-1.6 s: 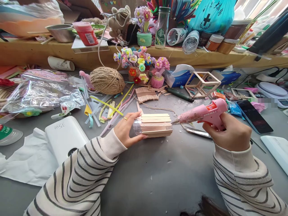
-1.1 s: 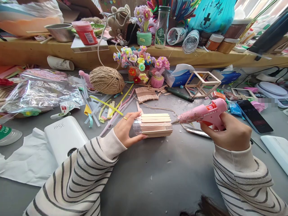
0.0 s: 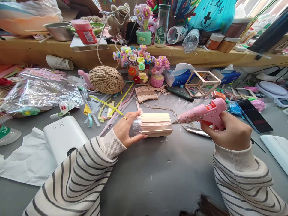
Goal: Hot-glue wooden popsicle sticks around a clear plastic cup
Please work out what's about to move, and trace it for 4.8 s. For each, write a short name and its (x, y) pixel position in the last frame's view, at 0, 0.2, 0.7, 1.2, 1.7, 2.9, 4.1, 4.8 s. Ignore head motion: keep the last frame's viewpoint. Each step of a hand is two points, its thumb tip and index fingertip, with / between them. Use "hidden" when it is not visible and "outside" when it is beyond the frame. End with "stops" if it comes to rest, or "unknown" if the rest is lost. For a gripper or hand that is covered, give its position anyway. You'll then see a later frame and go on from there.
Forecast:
pink hot glue gun: (206, 112) (206, 112) (207, 111) (210, 106) (197, 102) (192, 104) stops
left hand: (145, 134)/(142, 112) (145, 134)/(142, 111) (146, 134)/(142, 111) (145, 134)/(142, 112) (144, 135)/(140, 112) (144, 134)/(139, 110) (141, 128)/(138, 123) (142, 128)/(138, 125)
right hand: (201, 119)/(217, 128) (201, 120)/(217, 128) (201, 120)/(218, 127) (203, 115)/(220, 122) (192, 108)/(201, 109) (172, 129)/(173, 122) (169, 128)/(171, 120) unknown

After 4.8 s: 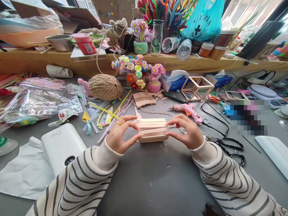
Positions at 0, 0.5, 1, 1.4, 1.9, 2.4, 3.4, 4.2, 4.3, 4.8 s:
left hand: (140, 133)/(137, 131) (139, 133)/(137, 131) (139, 133)/(137, 131) (139, 133)/(137, 131) (139, 133)/(137, 131) (139, 133)/(137, 131) (139, 133)/(138, 124) (134, 130)/(141, 133) (133, 129)/(140, 130) (134, 130)/(139, 130)

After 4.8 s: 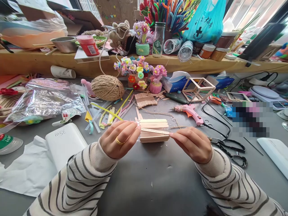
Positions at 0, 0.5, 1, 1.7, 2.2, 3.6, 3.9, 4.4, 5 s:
left hand: (136, 130)/(141, 130) (135, 130)/(140, 130) (133, 130)/(137, 129) (134, 132)/(139, 130) (134, 132)/(140, 131) (136, 132)/(143, 133) stops

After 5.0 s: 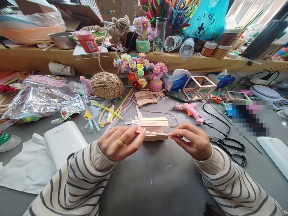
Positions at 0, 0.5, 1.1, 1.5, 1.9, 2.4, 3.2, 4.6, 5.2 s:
wooden popsicle stick: (155, 133) (155, 133) (155, 133) (155, 134) (155, 133) (154, 128) (152, 124) (153, 127) (154, 127)
left hand: (136, 130)/(145, 133) (136, 130)/(145, 133) (136, 131)/(143, 134) (134, 133)/(142, 135) (134, 133)/(142, 135) (131, 131)/(140, 131) (135, 127)/(138, 124) (137, 129)/(139, 125) (143, 131)/(142, 121)
right hand: (174, 136)/(170, 135) (174, 136)/(170, 135) (174, 136)/(170, 136) (174, 136)/(170, 135) (175, 135)/(171, 135) (176, 134)/(178, 134) (165, 130)/(166, 123) (171, 128)/(168, 126) (172, 127)/(169, 125)

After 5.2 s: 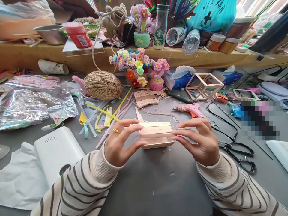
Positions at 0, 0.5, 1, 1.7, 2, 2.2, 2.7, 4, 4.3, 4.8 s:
left hand: (144, 140)/(142, 129) (142, 144)/(143, 126) (142, 146)/(147, 133) (142, 147)/(149, 136) (142, 147)/(149, 136) (143, 147)/(149, 136) (143, 147)/(150, 138) (143, 147)/(151, 137) (143, 147)/(151, 138) (145, 148)/(151, 139)
right hand: (176, 135)/(174, 133) (175, 135)/(172, 133) (175, 135)/(172, 132) (175, 134)/(172, 131) (173, 135)/(173, 127) (172, 137)/(172, 123) (170, 137)/(168, 122) (172, 136)/(168, 124) (169, 147)/(163, 135) (166, 148)/(160, 139)

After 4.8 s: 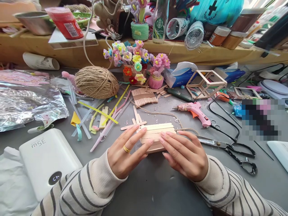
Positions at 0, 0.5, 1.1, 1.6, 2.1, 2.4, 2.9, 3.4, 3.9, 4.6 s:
left hand: (144, 153)/(151, 143) (143, 152)/(151, 142) (143, 151)/(151, 142) (147, 153)/(145, 131) (145, 153)/(147, 136) stops
right hand: (166, 153)/(160, 144) (167, 153)/(160, 144) (161, 162)/(157, 147) (156, 167)/(153, 148) (153, 169)/(152, 148) (153, 169)/(152, 148) (154, 168)/(153, 147) (155, 167)/(153, 148) (156, 168)/(154, 148) (156, 168)/(155, 144)

